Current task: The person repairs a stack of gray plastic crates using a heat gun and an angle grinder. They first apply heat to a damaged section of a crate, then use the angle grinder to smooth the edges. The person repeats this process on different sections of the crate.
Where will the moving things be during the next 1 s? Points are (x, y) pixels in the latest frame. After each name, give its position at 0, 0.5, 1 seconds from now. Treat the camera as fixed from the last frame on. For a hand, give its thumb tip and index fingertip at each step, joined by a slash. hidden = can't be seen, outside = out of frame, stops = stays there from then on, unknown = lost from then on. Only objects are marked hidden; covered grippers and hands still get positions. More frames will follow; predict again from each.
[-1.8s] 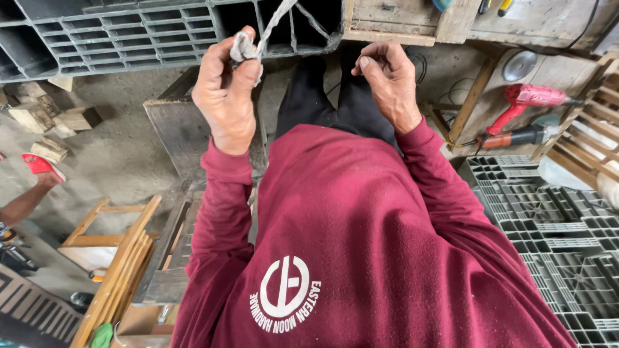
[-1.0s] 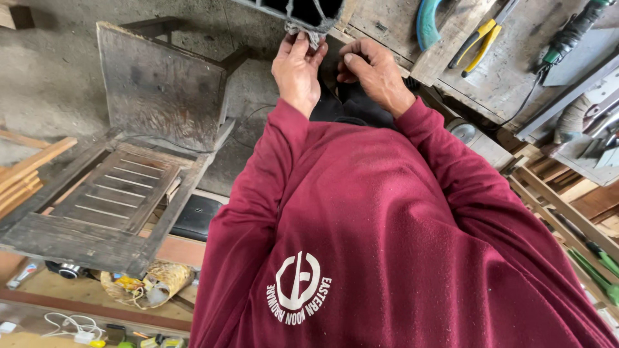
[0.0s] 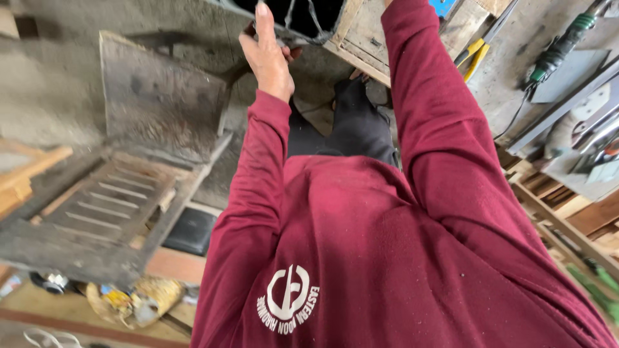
gray plastic pallet crate: (290, 17) (269, 11) outside
left hand: (258, 12)/(264, 24) (235, 17)/(239, 8) (242, 47)/(256, 49)

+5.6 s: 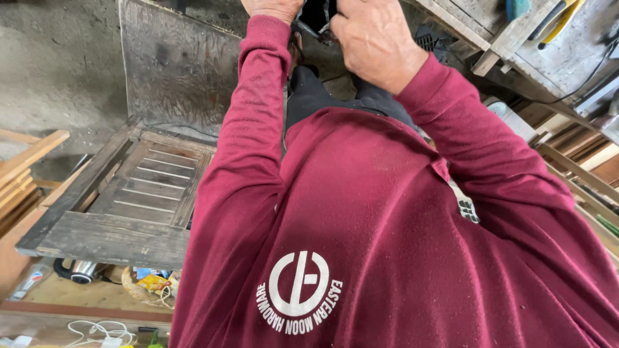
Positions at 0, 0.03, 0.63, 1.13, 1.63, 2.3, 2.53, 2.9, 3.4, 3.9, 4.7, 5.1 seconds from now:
small gray rag: hidden hidden hidden (351, 31) outside outside outside outside hidden hidden hidden hidden
gray plastic pallet crate: (314, 17) (314, 18) (310, 4) hidden hidden outside stops
right hand: (345, 35)/(349, 36) (345, 34)/(349, 34) (330, 31)/(328, 25) (353, 30)/(353, 30) outside outside outside outside outside outside (575, 179)/(580, 178) (489, 205)/(491, 204)

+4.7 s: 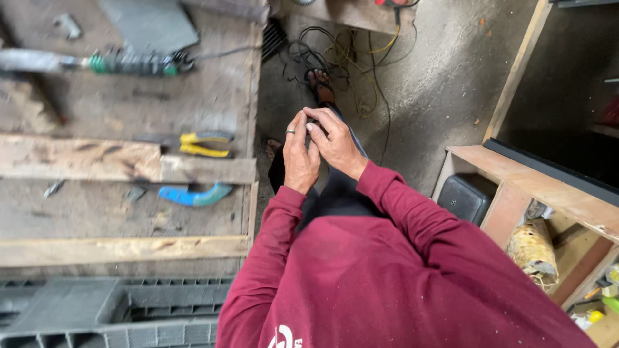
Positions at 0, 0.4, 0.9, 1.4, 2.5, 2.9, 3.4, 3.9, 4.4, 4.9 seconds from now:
red heat gun: (395, 3) (395, 3) outside outside outside (406, 253) stops
orange and gray angle grinder: outside outside outside outside (450, 48) (439, 156) (373, 124) (322, 115) (325, 106) (400, 127)
left hand: (313, 133)/(304, 110) (387, 61)/(376, 43) (381, 3)/(371, 10) outside (365, 14)/(346, 1) (358, 92)/(345, 84) (408, 236)/(382, 221) (435, 247)/(420, 255) (466, 215)/(405, 239) (477, 259)/(435, 235)
right hand: (310, 125)/(306, 109) (405, 37)/(403, 25) (436, 20)/(437, 14) (394, 88)/(396, 92) (462, 41)/(477, 19) (461, 165)/(458, 146) (395, 209)/(377, 190) (368, 251)/(357, 230) (389, 247)/(358, 230) (482, 258)/(434, 237)

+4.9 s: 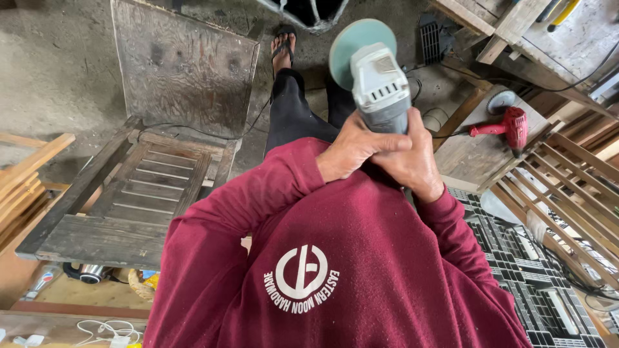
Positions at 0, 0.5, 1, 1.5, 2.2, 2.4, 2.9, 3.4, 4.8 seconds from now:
orange and gray angle grinder: (381, 97) (331, 92) (300, 82) (340, 75) (335, 84) (329, 85) (348, 74) (363, 53) (362, 55)
left hand: (402, 143)/(401, 112) (357, 126)/(356, 103) (325, 109)/(327, 89) (366, 106)/(366, 87) (364, 109)/(362, 91) (360, 112)/(356, 91) (378, 96)/(376, 78) (394, 81)/(393, 59) (396, 82)/(393, 61)
right hand: (369, 145)/(395, 110) (332, 145)/(355, 93) (304, 134)/(325, 80) (336, 126)/(363, 73) (339, 134)/(358, 78) (338, 136)/(351, 82) (351, 123)/(372, 67) (364, 105)/(390, 45) (370, 110)/(391, 48)

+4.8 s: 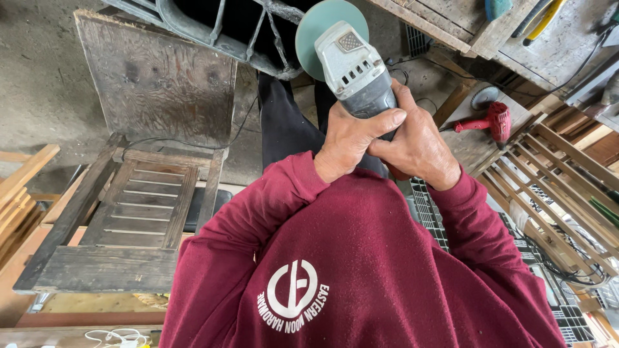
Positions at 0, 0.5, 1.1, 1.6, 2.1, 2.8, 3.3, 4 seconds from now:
orange and gray angle grinder: (358, 77) (359, 77) (382, 67) (387, 61) (392, 55) (365, 99) (327, 119) (348, 95)
left hand: (396, 115)/(390, 89) (397, 115)/(392, 89) (418, 111)/(415, 83) (421, 102)/(419, 72) (427, 98)/(426, 69) (403, 133)/(399, 103) (369, 147)/(363, 116) (386, 127)/(382, 101)
right hand: (369, 139)/(389, 76) (369, 136)/(389, 74) (385, 128)/(412, 68) (390, 122)/(418, 61) (393, 117)/(420, 55) (376, 151)/(391, 95) (349, 165)/(354, 109) (360, 146)/(375, 89)

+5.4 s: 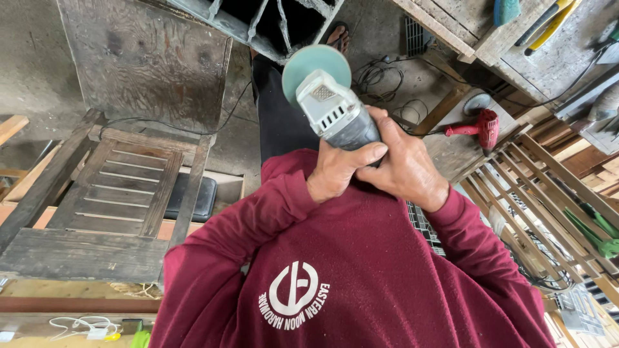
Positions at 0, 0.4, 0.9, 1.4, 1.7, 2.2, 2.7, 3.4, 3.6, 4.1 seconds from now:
orange and gray angle grinder: (337, 116) (393, 62) (471, 73) (454, 71) (418, 71) (382, 61) (375, 62) (393, 45) (395, 43) (393, 62)
left hand: (380, 147)/(375, 113) (427, 109)/(424, 77) outside outside outside/(298, 13) (398, 117)/(399, 99) (405, 112)/(404, 90) (421, 100)/(418, 79) (424, 98)/(420, 76) (423, 116)/(418, 93)
right hand: (358, 165)/(368, 106) (390, 122)/(423, 66) (434, 103)/(460, 74) (415, 112)/(443, 77) (388, 121)/(418, 80) (377, 125)/(407, 67) (377, 122)/(405, 64) (387, 112)/(421, 53) (389, 111)/(422, 51) (392, 126)/(421, 68)

